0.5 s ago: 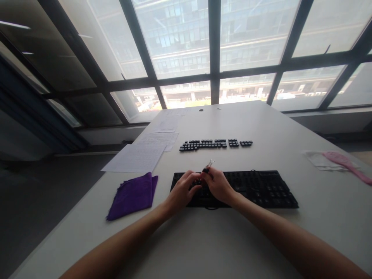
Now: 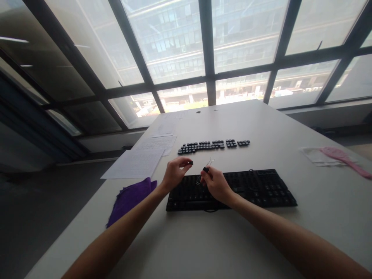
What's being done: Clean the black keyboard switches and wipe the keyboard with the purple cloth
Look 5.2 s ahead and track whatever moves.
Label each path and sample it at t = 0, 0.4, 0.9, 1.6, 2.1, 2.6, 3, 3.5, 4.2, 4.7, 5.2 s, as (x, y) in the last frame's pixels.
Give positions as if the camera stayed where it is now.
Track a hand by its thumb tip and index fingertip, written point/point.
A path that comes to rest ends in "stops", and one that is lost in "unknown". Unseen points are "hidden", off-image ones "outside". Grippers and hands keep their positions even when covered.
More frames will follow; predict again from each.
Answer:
wire keycap puller: (206, 170) (205, 170) (205, 170) (204, 172) (203, 181) (212, 171) (208, 177) (210, 173) (219, 165) stops
black keycap: (191, 163) (198, 154) (196, 149) (190, 152) hidden hidden hidden hidden hidden hidden hidden
black keycap: hidden hidden hidden hidden hidden hidden hidden hidden (232, 239) (221, 211) (211, 188)
left hand: (192, 165)/(192, 162) (199, 155)/(200, 155) (197, 152)/(198, 151) (199, 184)/(204, 186) (199, 186)/(202, 189) (207, 193)/(208, 186) (207, 194)/(202, 188) (205, 190)/(204, 182) (222, 224)/(227, 214) (227, 218)/(229, 213) (212, 191)/(211, 186)
right hand: (202, 172)/(203, 178) (201, 173)/(203, 179) (201, 173)/(202, 181) (201, 177)/(202, 181) (201, 188)/(201, 193) (207, 177)/(207, 181) (204, 181)/(204, 184) (205, 176)/(206, 182) (213, 164)/(214, 171) (212, 165)/(212, 173) (212, 165)/(212, 173)

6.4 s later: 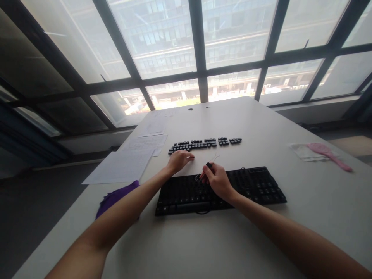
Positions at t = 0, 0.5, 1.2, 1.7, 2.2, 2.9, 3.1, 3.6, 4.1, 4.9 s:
wire keycap puller: (209, 165) (208, 166) (212, 163) (205, 173) (199, 186) (206, 173) (203, 176) (209, 166) stops
black keycap: (192, 158) (189, 149) (185, 151) hidden hidden hidden hidden hidden hidden hidden
black keycap: hidden hidden hidden hidden hidden hidden hidden (199, 186) (193, 164) (193, 149)
left hand: (193, 158)/(194, 158) (193, 151)/(193, 150) (192, 173)/(197, 172) (194, 185)/(200, 184) (196, 191)/(200, 192) (201, 191)/(203, 185) (200, 191)/(197, 180) (200, 187)/(200, 187) (195, 165)/(195, 165) (196, 151)/(197, 151)
right hand: (203, 165)/(203, 173) (202, 166)/(203, 174) (206, 164)/(206, 172) (202, 177)/(204, 185) (198, 191)/(198, 194) (202, 178)/(203, 184) (200, 180)/(200, 183) (203, 170)/(205, 174) stops

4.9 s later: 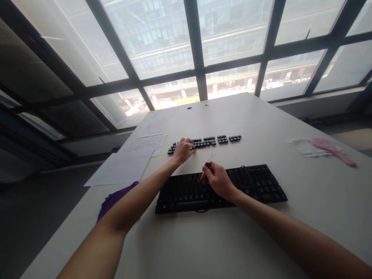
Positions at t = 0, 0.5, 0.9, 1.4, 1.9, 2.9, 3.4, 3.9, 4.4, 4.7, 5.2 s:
wire keycap puller: (208, 165) (211, 163) (208, 166) (203, 181) (209, 177) (215, 168) (214, 168) (214, 169) (218, 167) (213, 173) (208, 184)
black keycap: hidden hidden hidden hidden hidden (197, 173) (199, 153) (194, 149) hidden hidden hidden
left hand: (195, 150)/(196, 150) (193, 158)/(195, 158) (198, 181)/(204, 180) (199, 185)/(203, 186) (208, 192)/(206, 190) (199, 176)/(199, 171) (200, 153)/(201, 153) (198, 149)/(199, 149) (201, 159)/(205, 158) (205, 181)/(209, 186) (210, 196)/(209, 192)
right hand: (202, 167)/(203, 172) (205, 164)/(207, 171) (203, 170)/(207, 177) (201, 186)/(202, 190) (206, 183)/(206, 186) (208, 170)/(211, 176) (209, 171)/(210, 178) (209, 172)/(210, 179) (213, 170)/(215, 177) (208, 178)/(211, 183) (207, 187)/(208, 190)

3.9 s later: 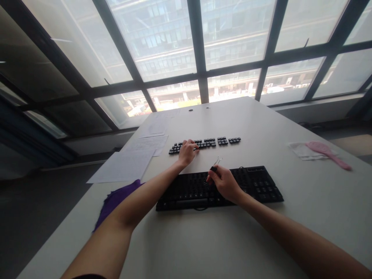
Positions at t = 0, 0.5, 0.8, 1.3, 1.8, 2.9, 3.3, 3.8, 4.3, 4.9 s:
wire keycap puller: (214, 168) (218, 166) (212, 172) (207, 183) (213, 170) (218, 164) (218, 166) (217, 165) (219, 164) (211, 175)
black keycap: hidden hidden hidden hidden hidden (198, 166) (201, 157) (198, 148) hidden hidden
left hand: (198, 150)/(199, 149) (202, 159)/(205, 158) (204, 181)/(209, 185) (209, 195)/(209, 191) (211, 187)/(213, 184) (200, 168)/(200, 165) (203, 156)/(205, 157) (202, 149)/(202, 150) (203, 154)/(205, 153) (208, 182)/(211, 185)
right hand: (208, 171)/(209, 178) (212, 169)/(214, 177) (208, 177)/(210, 182) (207, 186)/(207, 189) (210, 175)/(211, 180) (213, 166)/(214, 171) (212, 166)/(214, 173) (212, 167)/(213, 173) (214, 167)/(216, 174) (210, 181)/(211, 185)

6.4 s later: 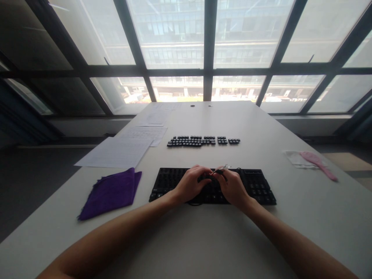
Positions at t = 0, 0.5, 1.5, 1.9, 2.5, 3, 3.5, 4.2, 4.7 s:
wire keycap puller: (219, 171) (210, 181) (221, 169) (222, 168) (221, 168) (227, 165) (221, 170) (219, 174) (223, 169)
black keycap: hidden hidden (212, 179) (202, 157) (201, 144) hidden hidden hidden hidden
left hand: (211, 180)/(213, 174) (208, 181)/(211, 177) (212, 182)/(213, 180) (203, 158)/(204, 156) (204, 146)/(204, 145) (206, 150)/(208, 149) (212, 179)/(216, 181) (217, 191)/(217, 185) (217, 187)/(217, 183)
right hand: (216, 173)/(214, 176) (210, 182)/(207, 183) (216, 171)/(216, 177) (218, 170)/(217, 176) (217, 171)/(218, 177) (222, 167)/(223, 175) (218, 174)/(219, 180) (218, 178)/(216, 183) (219, 172)/(220, 179)

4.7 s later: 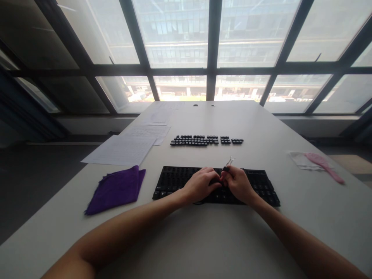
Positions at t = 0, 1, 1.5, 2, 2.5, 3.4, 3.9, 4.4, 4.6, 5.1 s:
wire keycap puller: (227, 168) (229, 165) (228, 166) (230, 166) (231, 167) (235, 179) (241, 172) (250, 162) (249, 163) (247, 164)
black keycap: hidden (208, 160) (209, 147) (207, 144) hidden hidden hidden hidden hidden hidden
black keycap: hidden hidden hidden hidden hidden hidden hidden (226, 173) (221, 162) (219, 147)
left hand: (221, 186)/(220, 182) (210, 162)/(210, 159) (211, 148)/(211, 148) (210, 145)/(210, 143) (224, 176)/(227, 180) (225, 184)/(230, 185) (230, 187)/(232, 182) (226, 178)/(227, 171) (220, 165)/(221, 163) (217, 147)/(218, 148)
right hand: (222, 172)/(223, 179) (224, 166)/(224, 173) (223, 168)/(223, 175) (225, 167)/(224, 174) (228, 170)/(231, 176) (230, 182)/(228, 186) (234, 175)/(233, 178) (244, 163)/(241, 169) (243, 164)/(240, 169) (241, 166)/(239, 172)

